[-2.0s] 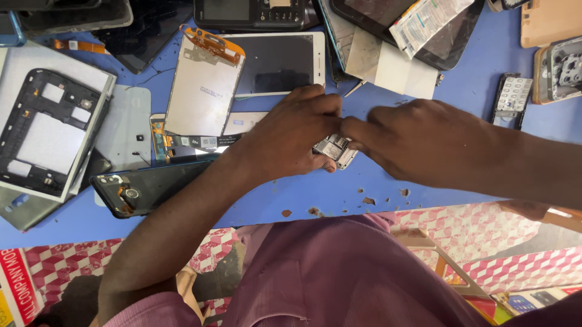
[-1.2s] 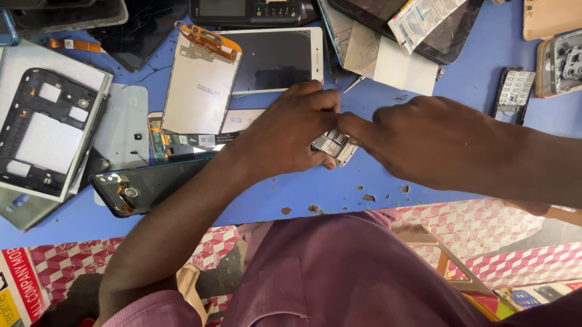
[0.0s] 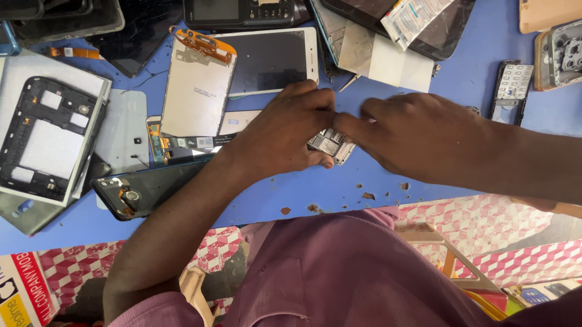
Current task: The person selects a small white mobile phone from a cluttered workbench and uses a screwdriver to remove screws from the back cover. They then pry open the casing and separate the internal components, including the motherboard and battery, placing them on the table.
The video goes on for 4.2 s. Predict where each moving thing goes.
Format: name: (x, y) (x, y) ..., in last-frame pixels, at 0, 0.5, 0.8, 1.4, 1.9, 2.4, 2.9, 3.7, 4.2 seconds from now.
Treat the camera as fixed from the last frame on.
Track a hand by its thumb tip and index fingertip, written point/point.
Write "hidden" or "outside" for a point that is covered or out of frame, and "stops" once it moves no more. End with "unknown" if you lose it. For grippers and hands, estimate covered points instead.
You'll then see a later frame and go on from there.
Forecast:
copper precision screwdriver: hidden hidden hidden hidden hidden (408, 115) (392, 119) (401, 122) (397, 127)
right hand: (377, 140)/(345, 118) (390, 151)/(346, 133) (386, 144)/(354, 121) (361, 149)/(349, 123) (376, 149)/(335, 126) (405, 135)/(394, 116) (394, 128)/(383, 119) (396, 139)/(390, 128) (390, 148)/(382, 135)

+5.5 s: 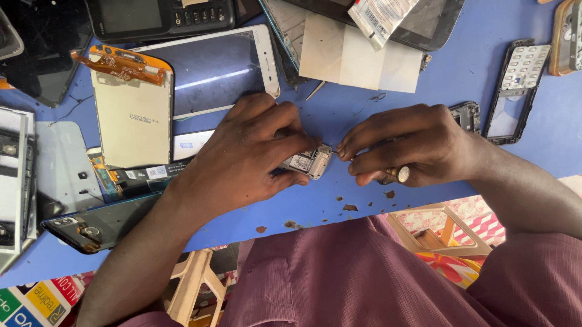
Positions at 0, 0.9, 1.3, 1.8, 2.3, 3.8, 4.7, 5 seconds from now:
copper precision screwdriver: (376, 164) (374, 148) (369, 137) (359, 135) (360, 142) (342, 162) (349, 160) (349, 165)
right hand: (360, 182)/(355, 170) (359, 165)/(354, 154) (355, 157)/(352, 148) (353, 156)/(360, 98) (346, 157)/(366, 116) (337, 172)/(359, 174) (349, 160)/(385, 171) (354, 174)/(389, 183)

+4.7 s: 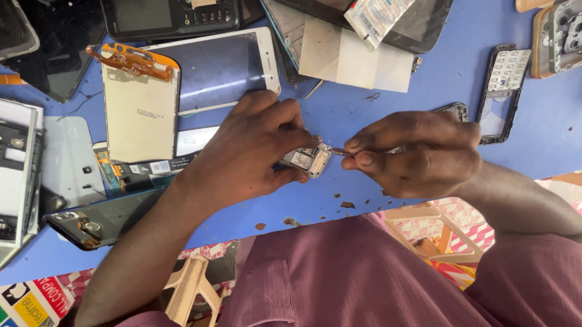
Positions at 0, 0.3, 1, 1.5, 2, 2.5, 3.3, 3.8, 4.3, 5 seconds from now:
small white opened mobile phone: (303, 158) (304, 158) (304, 157) (303, 157) (303, 156) (314, 154) stops
copper precision screwdriver: (351, 153) (351, 159) (351, 154) (351, 167) (353, 156) (348, 158) (343, 161) hidden hidden hidden
left hand: (304, 186)/(312, 148) (306, 186)/(312, 147) (305, 186)/(311, 148) (306, 187)/(311, 147) (304, 182)/(314, 143) (328, 177)/(332, 138) (332, 168)/(328, 142) (327, 166)/(328, 141) (334, 170)/(326, 138) (325, 168)/(327, 143)
right hand: (352, 154)/(386, 163) (356, 168)/(391, 176) (345, 152)/(380, 160) (356, 162)/(370, 169) (348, 175)/(363, 162) (340, 170)/(358, 163) (349, 165)/(383, 171) (356, 167)/(365, 180) (337, 162)/(370, 158) (351, 167)/(363, 177)

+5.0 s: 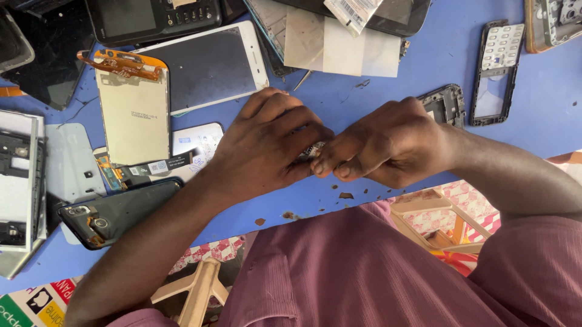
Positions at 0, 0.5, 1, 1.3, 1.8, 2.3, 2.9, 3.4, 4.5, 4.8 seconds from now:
small white opened mobile phone: (309, 151) (307, 162) (309, 163) (311, 163) (315, 167) (315, 168) (307, 147) (306, 149) (316, 173) (318, 171)
left hand: (321, 166)/(322, 140) (317, 160)/(326, 150) (321, 154)/(319, 143) (318, 157)/(325, 148) (325, 158)/(323, 148) (325, 162)/(325, 148) (330, 159)/(326, 148) (322, 162)/(328, 152) (318, 160)/(326, 154) (325, 158)/(325, 152)
right hand: (344, 165)/(353, 174) (341, 192)/(338, 174) (345, 190)/(346, 171) (346, 189)/(343, 168) (345, 183)/(344, 165) (346, 177)/(347, 166) (347, 178)/(356, 170) (358, 173)/(351, 166) (368, 182)/(368, 170) (372, 182)/(369, 168)

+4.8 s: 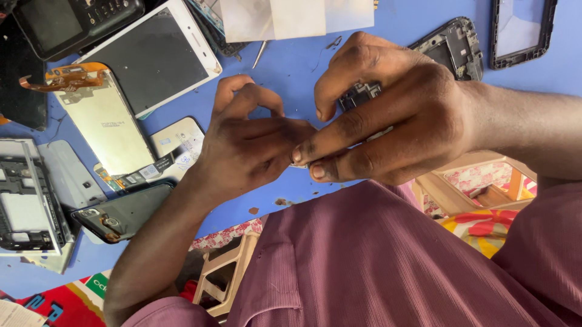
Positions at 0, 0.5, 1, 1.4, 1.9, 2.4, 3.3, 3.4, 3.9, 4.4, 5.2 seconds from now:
small white opened mobile phone: (296, 164) (295, 164) hidden hidden hidden hidden (287, 150) (289, 148) (289, 144) (281, 147) (276, 147)
left hand: (304, 148)/(301, 142) (301, 149)/(309, 143) (307, 149)/(303, 144) (299, 150)/(303, 152) (304, 156)/(308, 148) (308, 149)/(301, 150) (317, 180)/(316, 110) (318, 179)/(311, 113) (315, 169)/(296, 127) (303, 189)/(289, 124) (285, 184)/(283, 123)
right hand: (331, 189)/(325, 173) (333, 187)/(324, 171) (331, 194)/(321, 175) (331, 200)/(326, 176) (331, 201)/(324, 175) (326, 200)/(322, 177) (355, 114)/(349, 115) (359, 122)/(353, 116) (367, 129)/(346, 111) (355, 112)/(338, 98) (352, 125)/(337, 114)

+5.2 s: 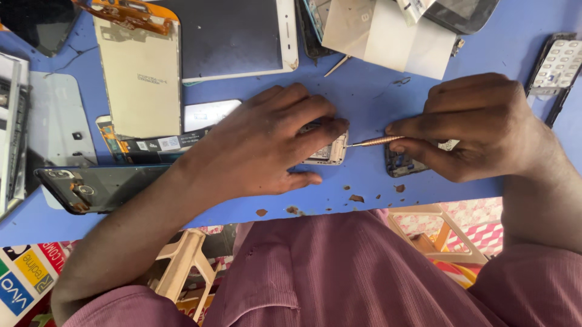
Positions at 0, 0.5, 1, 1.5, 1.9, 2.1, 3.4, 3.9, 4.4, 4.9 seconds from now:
small white opened mobile phone: (320, 147) (306, 154) (319, 159) (331, 158) (323, 150) (322, 146) (328, 127) (331, 134) stops
copper precision screwdriver: (397, 138) (394, 139) (399, 143) (403, 147) (408, 142) (410, 140) (409, 123) (420, 128) (415, 129) (405, 128)
left hand: (315, 186)/(339, 126) (283, 179)/(296, 131) (297, 177)/(334, 134) (307, 162)/(338, 141) (303, 177)/(321, 132) (307, 177)/(317, 128) (331, 158)/(336, 110) (335, 162)/(334, 109) (332, 164)/(334, 112) (323, 164)/(337, 118)
right hand: (395, 145)/(391, 131) (397, 141)/(395, 128) (400, 143)/(399, 129) (407, 148)/(411, 133) (407, 142)/(410, 130) (409, 141)/(410, 128) (411, 134)/(405, 122) (424, 138)/(420, 124) (422, 139)/(416, 125) (408, 140)/(404, 127)

